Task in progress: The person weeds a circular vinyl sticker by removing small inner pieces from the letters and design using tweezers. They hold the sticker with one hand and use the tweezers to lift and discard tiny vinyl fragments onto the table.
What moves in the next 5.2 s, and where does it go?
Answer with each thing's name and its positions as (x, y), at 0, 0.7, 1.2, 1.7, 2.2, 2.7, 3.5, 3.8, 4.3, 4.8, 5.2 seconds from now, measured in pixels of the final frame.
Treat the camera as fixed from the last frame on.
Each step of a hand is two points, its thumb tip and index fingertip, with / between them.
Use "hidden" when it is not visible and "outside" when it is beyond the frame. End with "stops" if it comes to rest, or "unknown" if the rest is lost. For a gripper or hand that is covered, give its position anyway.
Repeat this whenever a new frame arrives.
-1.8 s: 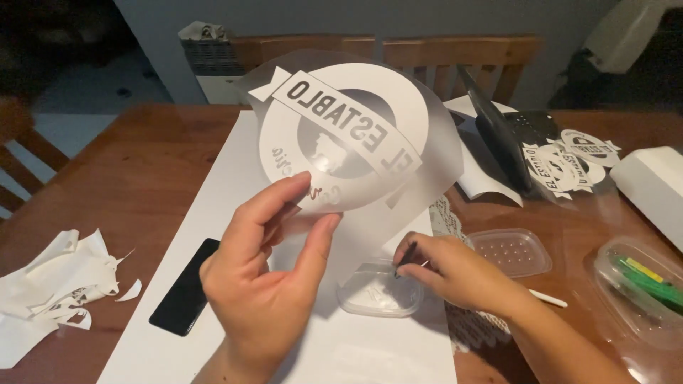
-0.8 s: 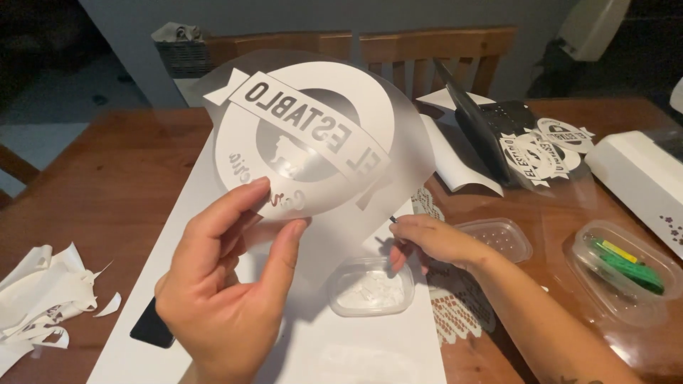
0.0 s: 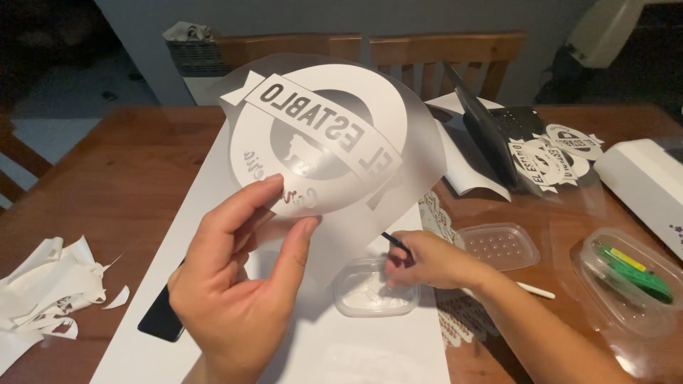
round white vinyl sticker on clear film: (318, 137) (320, 141) (356, 154) (400, 166) (409, 176) (416, 182) (420, 180) (419, 179) (428, 161) (412, 183) (416, 188)
black tweezers: (398, 244) (393, 249) (467, 222) (592, 193) (615, 189) (633, 186) (645, 192) (645, 194) (668, 192) (635, 209) (655, 211)
left hand: (308, 218)/(269, 185) (309, 223)/(271, 190) (343, 239)/(301, 188) (367, 248)/(278, 169) (359, 251)/(300, 175) (368, 255)/(307, 171) (370, 253)/(313, 171) (371, 253)/(297, 168) (361, 249)/(294, 171) (362, 236)/(377, 225) (366, 239)/(281, 206)
right hand: (390, 281)/(409, 257) (398, 286)/(406, 264) (486, 186)/(459, 211) (504, 209)/(570, 215) (524, 205)/(591, 212) (540, 196)/(606, 210) (549, 197)/(619, 216) (548, 200)/(619, 215) (563, 188)/(635, 212) (535, 207)/(604, 229) (546, 212)/(619, 235)

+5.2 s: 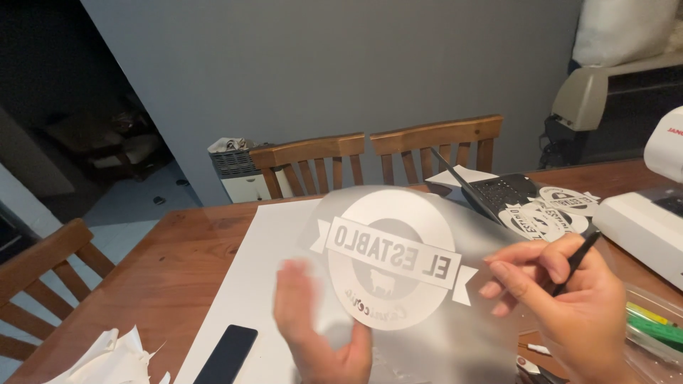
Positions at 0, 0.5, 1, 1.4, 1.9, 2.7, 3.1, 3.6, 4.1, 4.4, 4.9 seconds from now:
round white vinyl sticker on clear film: (392, 258) (377, 275) (385, 290) (398, 295) (404, 304) (408, 304) (404, 303) (393, 289) (281, 250) (285, 253) (316, 248)
black tweezers: (576, 259) (555, 264) (576, 304) (465, 346) (435, 347) (437, 344) (446, 340) (459, 343) (487, 323) (477, 310) (433, 322)
left hand: (360, 303)/(291, 280) (396, 339)/(373, 279) (389, 326)/(379, 291) (396, 337)/(392, 299) (401, 336)/(400, 311) (404, 338)/(401, 311) (406, 337)/(401, 307) (395, 328)/(387, 291) (310, 290)/(282, 267) (316, 297)/(286, 271) (320, 301)/(281, 261)
right hand: (500, 268)/(557, 281) (482, 276)/(534, 289) (609, 262)/(580, 299) (441, 351)/(443, 329) (442, 373)/(441, 344) outside/(445, 355) (458, 380)/(454, 342) (482, 364)/(468, 338) (459, 329)/(463, 322) (450, 311)/(455, 311) (426, 328)/(428, 326)

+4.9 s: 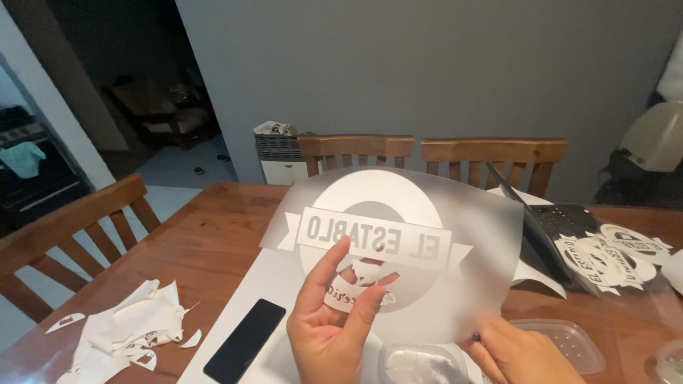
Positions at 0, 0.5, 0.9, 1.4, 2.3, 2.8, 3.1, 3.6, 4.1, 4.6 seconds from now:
round white vinyl sticker on clear film: (374, 239) (371, 243) (420, 270) (456, 237) (448, 267) (475, 271) (474, 270) (374, 211) (432, 226) (453, 249)
round white vinyl sticker on clear film: (598, 263) (598, 263) (598, 263) (598, 263) (598, 263) (598, 263) (598, 263) (598, 263) (597, 258) (623, 231)
black tweezers: (477, 337) (511, 296) (583, 309) (639, 311) (585, 323) (640, 323) (637, 318) (659, 262) (670, 246) (677, 235)
left hand: (384, 290)/(348, 243) (389, 296)/(355, 255) (431, 326)/(373, 260) (404, 315)/(356, 247) (418, 311)/(422, 283) (449, 328)/(466, 325) (448, 329)/(461, 333) (353, 265)/(367, 268) (407, 264)/(407, 256) (435, 265)/(440, 261)
right hand: (469, 342)/(470, 340) (506, 305)/(489, 301) (542, 303)/(534, 314) (585, 293)/(563, 290) (522, 314)/(520, 320) (565, 298)/(563, 312) (566, 294)/(562, 309) (616, 246)/(604, 238) (596, 307)/(598, 264) (663, 231)/(665, 232)

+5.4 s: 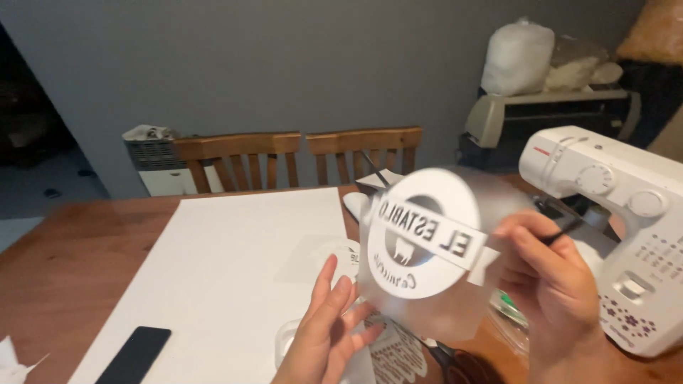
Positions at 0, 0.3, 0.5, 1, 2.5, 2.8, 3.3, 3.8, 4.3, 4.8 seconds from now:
round white vinyl sticker on clear film: (425, 233) (374, 260) (367, 270) (360, 271) (375, 288) (376, 287) (376, 288) (378, 289) (381, 289) (271, 204)
black tweezers: (559, 234) (530, 257) (502, 259) (491, 257) (396, 333) (394, 333) (394, 334) (400, 332) (415, 327) (459, 301)
left hand: (344, 278)/(333, 259) (359, 344)/(296, 252) (368, 336)/(339, 276) (361, 328)/(331, 271) (372, 331)/(352, 302) (370, 330)/(352, 303) (372, 333)/(353, 304) (373, 333)/(354, 304) (373, 331)/(356, 303) (257, 261)/(269, 226)
right hand: (517, 229)/(500, 238) (486, 253)/(467, 265) (459, 257)/(449, 274) (450, 258)/(435, 274) (407, 380)/(413, 338) (404, 380)/(409, 341) outside/(408, 344) (411, 378)/(416, 339) (423, 355)/(428, 330) (444, 299)/(456, 292)

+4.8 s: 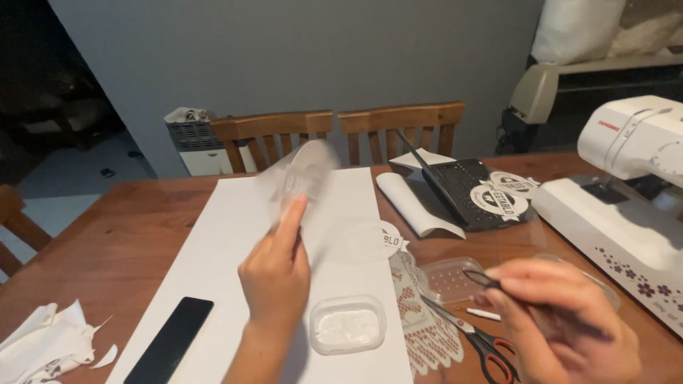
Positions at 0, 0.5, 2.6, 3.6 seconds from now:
round white vinyl sticker on clear film: (304, 183) (340, 252) (348, 278) hidden
round white vinyl sticker on clear film: (513, 183) (513, 183) (506, 148) (423, 281)
black tweezers: (507, 290) (499, 238) hidden (533, 245)
left hand: (291, 240)/(303, 205) (355, 258)/(359, 252) unknown
right hand: (490, 287)/(504, 280) (477, 245)/(477, 236) (527, 148)/(528, 143) (479, 233)/(459, 218)

